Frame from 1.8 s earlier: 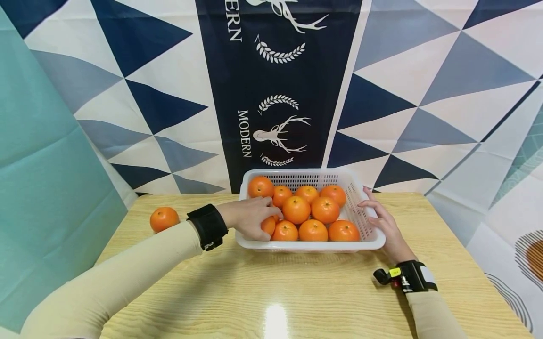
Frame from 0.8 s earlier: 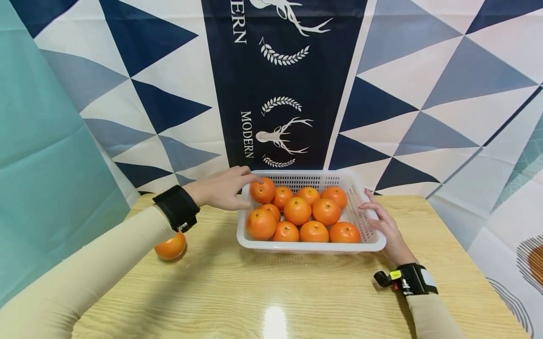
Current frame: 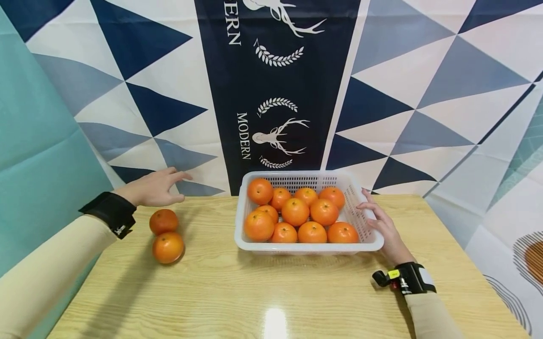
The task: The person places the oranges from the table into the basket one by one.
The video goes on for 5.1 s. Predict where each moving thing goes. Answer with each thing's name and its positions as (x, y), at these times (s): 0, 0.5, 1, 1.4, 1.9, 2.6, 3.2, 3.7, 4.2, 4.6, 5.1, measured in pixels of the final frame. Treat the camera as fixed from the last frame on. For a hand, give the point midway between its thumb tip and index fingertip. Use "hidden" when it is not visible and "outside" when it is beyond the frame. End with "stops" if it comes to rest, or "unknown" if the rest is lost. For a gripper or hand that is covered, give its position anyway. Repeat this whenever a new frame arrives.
orange: (164, 222) (164, 222) (164, 222) (164, 222) (166, 222) (169, 220) (172, 210) (187, 202) (214, 198) (228, 198) (247, 192)
left hand: (197, 190) (193, 192) (187, 203) (186, 210) (185, 221) (186, 220) (192, 209) (208, 202) (233, 199) (246, 199) (266, 193)

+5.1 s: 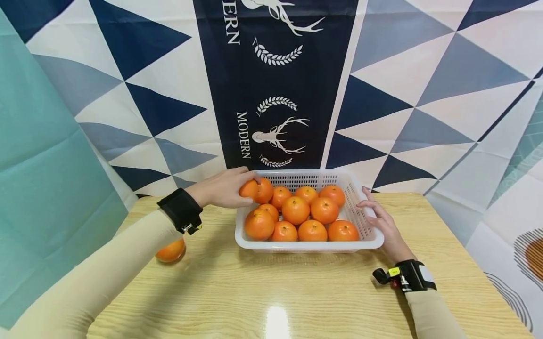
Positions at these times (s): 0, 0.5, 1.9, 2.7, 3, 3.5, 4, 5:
orange: (247, 191) (272, 184) (299, 179) (297, 181) stops
left hand: (265, 192) (290, 188) (317, 182) (314, 187) (314, 186) (313, 182) (311, 178) (282, 185)

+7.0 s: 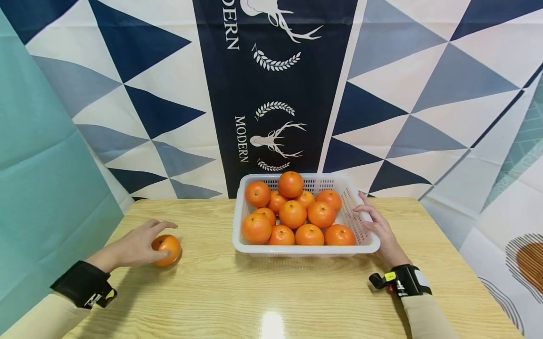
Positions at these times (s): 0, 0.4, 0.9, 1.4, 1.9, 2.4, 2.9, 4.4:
orange: (165, 250) (167, 250) (166, 250) (168, 247) (172, 229) (201, 220) (235, 227) hidden
left hand: (183, 241) (185, 249) (184, 254) (186, 248) (191, 229) (221, 221) (252, 225) unknown

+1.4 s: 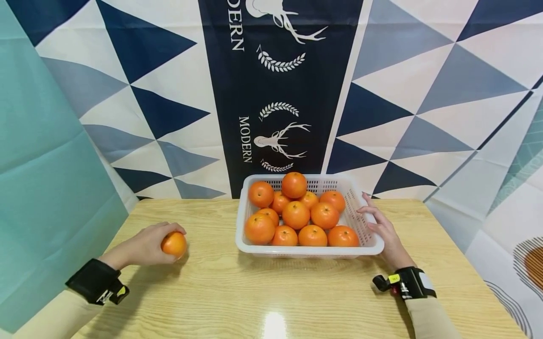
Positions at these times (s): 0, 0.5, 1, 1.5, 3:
orange: (172, 245) (176, 226) (206, 218) (239, 225) hidden
left hand: (189, 247) (195, 228) (225, 220) (256, 225) unknown

